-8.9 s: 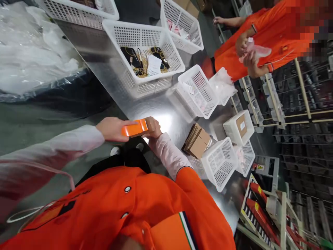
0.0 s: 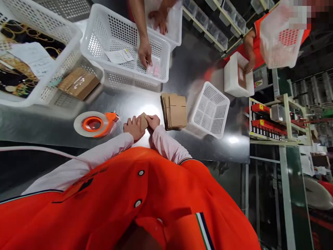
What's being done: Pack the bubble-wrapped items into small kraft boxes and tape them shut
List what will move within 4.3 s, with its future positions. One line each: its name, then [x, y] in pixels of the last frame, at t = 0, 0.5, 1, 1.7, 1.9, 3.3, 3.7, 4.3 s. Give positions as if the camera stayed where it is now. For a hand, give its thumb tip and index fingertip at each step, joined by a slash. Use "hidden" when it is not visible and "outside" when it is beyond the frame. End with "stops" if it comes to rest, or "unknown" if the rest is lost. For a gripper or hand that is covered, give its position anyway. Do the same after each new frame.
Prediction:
orange tape dispenser: [96, 124] [96, 124] [129, 133] [114, 155] [114, 156] [103, 189] [101, 178] [121, 151]
small kraft box: [142, 122] [134, 126] [137, 123] [122, 139] [123, 138] [123, 140] [117, 152] [134, 134]
left hand: [144, 129]/[139, 116] [106, 128]/[103, 118] [132, 138]/[125, 126] [118, 160]/[107, 149] [119, 160]/[108, 149] [112, 189]/[105, 176] [111, 175]/[107, 161] [130, 151]/[124, 143]
right hand: [145, 116]/[145, 117] [140, 116]/[140, 118] [140, 116]/[140, 117] [116, 139]/[118, 128] [119, 139]/[119, 128] [120, 144]/[121, 132] [110, 144]/[116, 140] [138, 140]/[122, 133]

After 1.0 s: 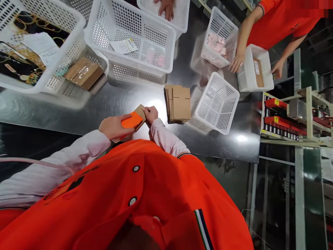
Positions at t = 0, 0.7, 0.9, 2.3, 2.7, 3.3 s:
orange tape dispenser: [129, 123] [115, 144] [115, 145] [106, 175] [103, 165] [121, 140]
small kraft box: [139, 115] [125, 129] [126, 129] [126, 131] [119, 142] [137, 125]
left hand: [133, 128]/[127, 117] [120, 149]/[110, 139] [121, 150]/[111, 139] [115, 176]/[109, 165] [114, 163]/[110, 150] [131, 141]/[126, 133]
right hand: [142, 108]/[143, 109] [119, 129]/[121, 119] [122, 129]/[122, 119] [123, 134]/[124, 123] [112, 134]/[119, 130] [140, 132]/[125, 124]

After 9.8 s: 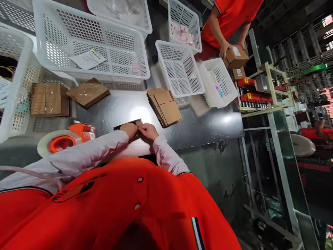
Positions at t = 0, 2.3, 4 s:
orange tape dispenser: [66, 141] [113, 147] [111, 169]
small kraft box: [131, 127] [121, 135] hidden
left hand: [137, 131]/[135, 131] [119, 150]/[108, 141] [117, 173]/[113, 156]
right hand: [137, 127]/[137, 130] [124, 125]/[126, 127] unknown

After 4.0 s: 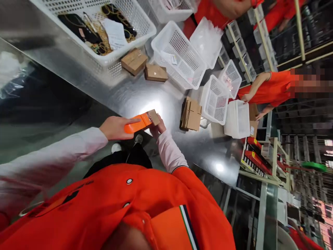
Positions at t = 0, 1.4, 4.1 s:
orange tape dispenser: [135, 125] [148, 125] [118, 85]
small kraft box: hidden [159, 123] [147, 82]
left hand: [132, 133]/[137, 120] [144, 132]/[148, 120] [142, 157]/[144, 153]

